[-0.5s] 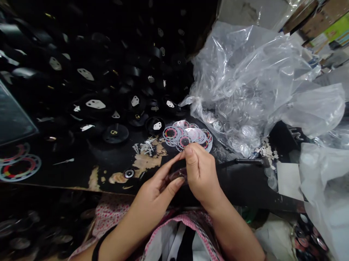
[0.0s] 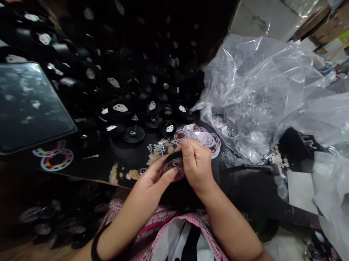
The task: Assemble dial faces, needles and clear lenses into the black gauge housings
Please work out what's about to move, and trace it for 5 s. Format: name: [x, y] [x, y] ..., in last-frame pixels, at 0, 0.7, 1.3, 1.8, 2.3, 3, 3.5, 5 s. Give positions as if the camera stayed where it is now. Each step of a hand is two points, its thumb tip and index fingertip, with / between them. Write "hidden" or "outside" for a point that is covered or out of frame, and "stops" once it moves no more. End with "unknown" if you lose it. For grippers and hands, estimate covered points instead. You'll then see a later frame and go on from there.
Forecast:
black gauge housing with dial: [173, 167] [158, 176] [105, 210] [125, 202] hidden hidden hidden hidden
black gauge housing: [168, 129] [168, 129] [168, 129] [168, 129] [172, 130] [159, 163] [172, 158] [177, 167]
printed ring dial face: hidden hidden hidden hidden hidden [196, 148] [180, 157] [178, 169]
clear round lens: [173, 170] [154, 181] [100, 218] hidden hidden hidden hidden hidden
left hand: [177, 163]/[178, 151] [146, 157]/[160, 161] [100, 176]/[117, 192] [102, 182]/[125, 195] [107, 190]/[117, 180] [152, 156]/[162, 151] [165, 157]/[171, 150] [175, 167]/[179, 158]
right hand: [183, 140]/[178, 157] [151, 187]/[167, 189] [118, 201]/[146, 188] [106, 218]/[132, 204] [169, 134]/[167, 116] [194, 146]/[195, 143] [185, 151]/[187, 151] [180, 161]/[189, 165]

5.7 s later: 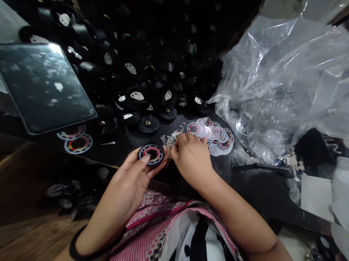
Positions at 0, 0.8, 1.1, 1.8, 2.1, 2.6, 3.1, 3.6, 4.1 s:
black gauge housing: [151, 155] [165, 143] [184, 151] [189, 158] [193, 158] [215, 167] [213, 167] [214, 166] [223, 162]
printed ring dial face: [151, 154] [164, 144] [183, 152] [185, 156] [186, 157] [209, 166] [209, 166] [209, 165] [211, 160]
white gauge needle: hidden [181, 154] [184, 154] [183, 165] [186, 158] [209, 165] [209, 166] [209, 165] [211, 159]
dark metal rod tool: [264, 167] [264, 167] [264, 167] [264, 167] [256, 167] [239, 168] [248, 166] [259, 164] hidden
left hand: [152, 152]/[156, 148] [170, 145]/[170, 137] [185, 153]/[184, 142] [186, 164]/[183, 155] [186, 158]/[186, 151] [205, 161]/[210, 163] [208, 161]/[210, 162] [206, 163]/[209, 162] [208, 158]/[206, 154]
right hand: [175, 143]/[177, 144] [185, 154]/[184, 159] [189, 155]/[188, 159] [188, 162]/[193, 173] [259, 161]/[254, 163] [262, 167]/[263, 170] unknown

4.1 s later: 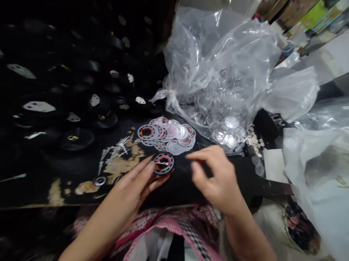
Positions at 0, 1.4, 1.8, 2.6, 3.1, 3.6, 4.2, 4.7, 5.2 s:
black gauge housing: [163, 165] [149, 162] [142, 176] hidden hidden hidden hidden hidden hidden
black gauge housing: [76, 138] [76, 138] [76, 138] [80, 145] [98, 164] [122, 152] [140, 161] [127, 174] [104, 175]
printed ring dial face: [163, 164] [149, 161] hidden hidden hidden hidden hidden hidden hidden
printed ring dial face: hidden hidden hidden hidden [153, 134] [153, 147] [141, 164] [124, 175] [99, 175]
clear round lens: hidden [147, 160] [142, 179] hidden hidden hidden hidden hidden hidden
left hand: [154, 163]/[160, 158] [138, 155]/[150, 152] [153, 172]/[155, 156] [98, 151]/[89, 135] [69, 159]/[95, 150] [106, 147]/[125, 142] [135, 162]/[142, 150] [127, 173]/[132, 158] [102, 171]/[107, 164]
right hand: [199, 161]/[193, 159] [160, 153]/[148, 143] [143, 146]/[147, 163] [132, 163]/[133, 169] [151, 130]/[152, 129] [153, 141]/[152, 146] [142, 156]/[151, 154] [130, 166]/[127, 161] [138, 141]/[139, 140]

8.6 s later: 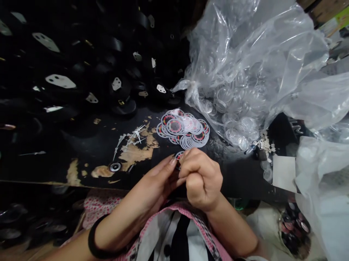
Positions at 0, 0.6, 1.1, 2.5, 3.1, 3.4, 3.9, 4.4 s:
black gauge housing: [179, 159] [182, 163] [181, 158] [173, 149] [177, 169] [161, 170] hidden hidden
printed ring dial face: [179, 157] [182, 162] [181, 157] [173, 148] hidden hidden hidden hidden
dark metal rod tool: hidden [196, 164] [250, 161] stops
clear round lens: hidden hidden hidden [173, 146] [177, 170] [162, 172] hidden hidden
clear round lens: hidden hidden hidden hidden [103, 140] [103, 140] [95, 139] hidden
left hand: [181, 161]/[183, 159] [178, 159]/[183, 157] [174, 153]/[180, 151] [161, 143]/[171, 140] [181, 164]/[182, 146] [162, 174]/[166, 158] [27, 222]/[26, 192] [119, 179]/[111, 150]
right hand: [182, 170]/[179, 184] [218, 157]/[211, 165] [250, 160]/[245, 156] [186, 140]/[178, 131] [184, 140]/[179, 154] [158, 141]/[164, 159] [97, 143]/[96, 124] [201, 129]/[203, 120]

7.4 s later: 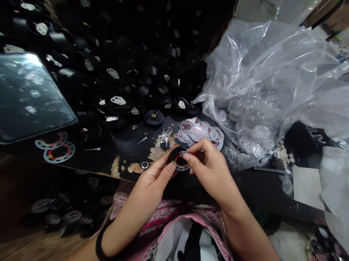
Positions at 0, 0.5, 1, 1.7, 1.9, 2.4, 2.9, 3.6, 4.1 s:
black gauge housing: [179, 158] [183, 159] [179, 162] [141, 158] [151, 150] [155, 149] [179, 154] [174, 163] [195, 166]
printed ring dial face: [182, 161] [185, 161] [180, 164] [139, 157] [148, 150] [154, 148] [180, 155] [191, 161] [198, 165]
white gauge needle: hidden hidden hidden hidden hidden [177, 155] [180, 156] [191, 162] [197, 165]
left hand: [175, 160]/[178, 147] [176, 162]/[181, 149] [183, 165]/[182, 152] [141, 155]/[142, 150] [149, 150]/[153, 144] [161, 150]/[162, 140] [181, 156]/[180, 146] [179, 165]/[176, 157] [192, 160]/[201, 163]
right hand: [184, 154]/[188, 156] [185, 153]/[193, 155] [184, 158]/[193, 158] [170, 142]/[170, 144] [170, 149]/[171, 152] [180, 155]/[182, 160] [186, 156]/[185, 162] [180, 166]/[188, 177] [284, 164]/[281, 160]

